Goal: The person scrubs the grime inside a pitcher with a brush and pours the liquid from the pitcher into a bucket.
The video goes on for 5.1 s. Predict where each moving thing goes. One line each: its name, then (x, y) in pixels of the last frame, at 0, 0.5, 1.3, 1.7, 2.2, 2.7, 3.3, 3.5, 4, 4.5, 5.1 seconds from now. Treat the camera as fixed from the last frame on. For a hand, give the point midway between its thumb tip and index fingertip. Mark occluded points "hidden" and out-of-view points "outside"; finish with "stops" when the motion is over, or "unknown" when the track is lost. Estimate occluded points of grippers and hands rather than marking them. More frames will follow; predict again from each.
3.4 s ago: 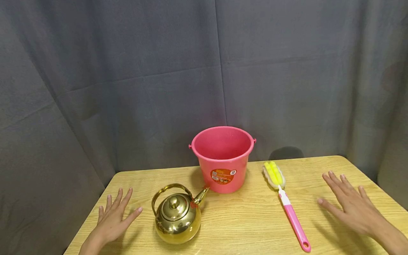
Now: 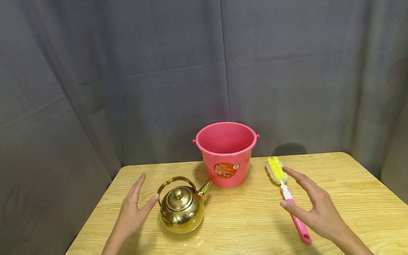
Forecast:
left hand: (156, 180) (165, 187) unknown
right hand: (278, 182) (268, 182) (250, 188) (239, 190) (228, 194) (219, 198) (213, 200) (210, 199) (207, 198) (202, 195) (198, 192)

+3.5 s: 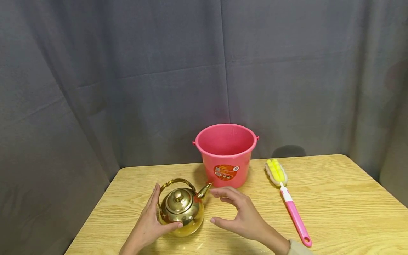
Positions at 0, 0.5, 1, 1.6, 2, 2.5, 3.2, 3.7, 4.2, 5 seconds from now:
right hand: (211, 201) (208, 200) (202, 197) (199, 194) (196, 193) (193, 190) (188, 191) (185, 193) (180, 195) (178, 196)

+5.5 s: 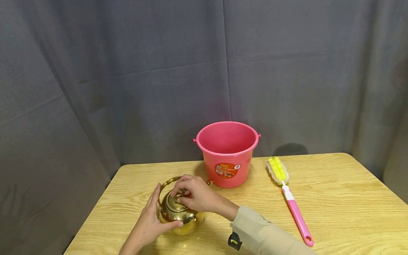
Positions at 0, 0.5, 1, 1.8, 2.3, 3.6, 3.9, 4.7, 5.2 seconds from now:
gold teapot lid: (179, 200) (178, 198) (180, 194) (196, 183) (213, 181) (234, 192) (233, 195) (233, 199) (234, 200)
right hand: (177, 194) (177, 192) (179, 188) (196, 178) (212, 177) (230, 185) (230, 187) (230, 192) (232, 193)

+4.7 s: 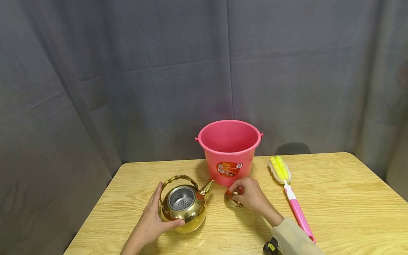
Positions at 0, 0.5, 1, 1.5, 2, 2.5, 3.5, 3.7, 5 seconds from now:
right hand: (232, 191) (233, 193) (232, 193) (230, 189) (229, 184) (228, 183) (218, 183) (215, 184) (196, 194)

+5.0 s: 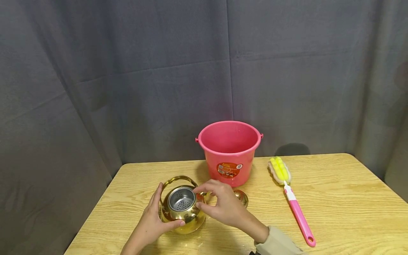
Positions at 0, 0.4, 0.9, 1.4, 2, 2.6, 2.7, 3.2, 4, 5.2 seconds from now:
right hand: (196, 194) (195, 196) (192, 197) (188, 200) (186, 200) (186, 203) (186, 203) (186, 206) (186, 207) (185, 202)

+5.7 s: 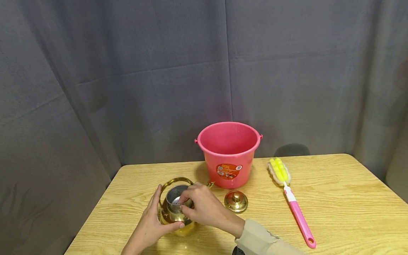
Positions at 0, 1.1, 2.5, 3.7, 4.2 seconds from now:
perforated steel tea strainer: (180, 198) (178, 192) (202, 184) (233, 189) (242, 191)
right hand: (184, 201) (182, 197) (207, 191) (234, 194) (243, 196)

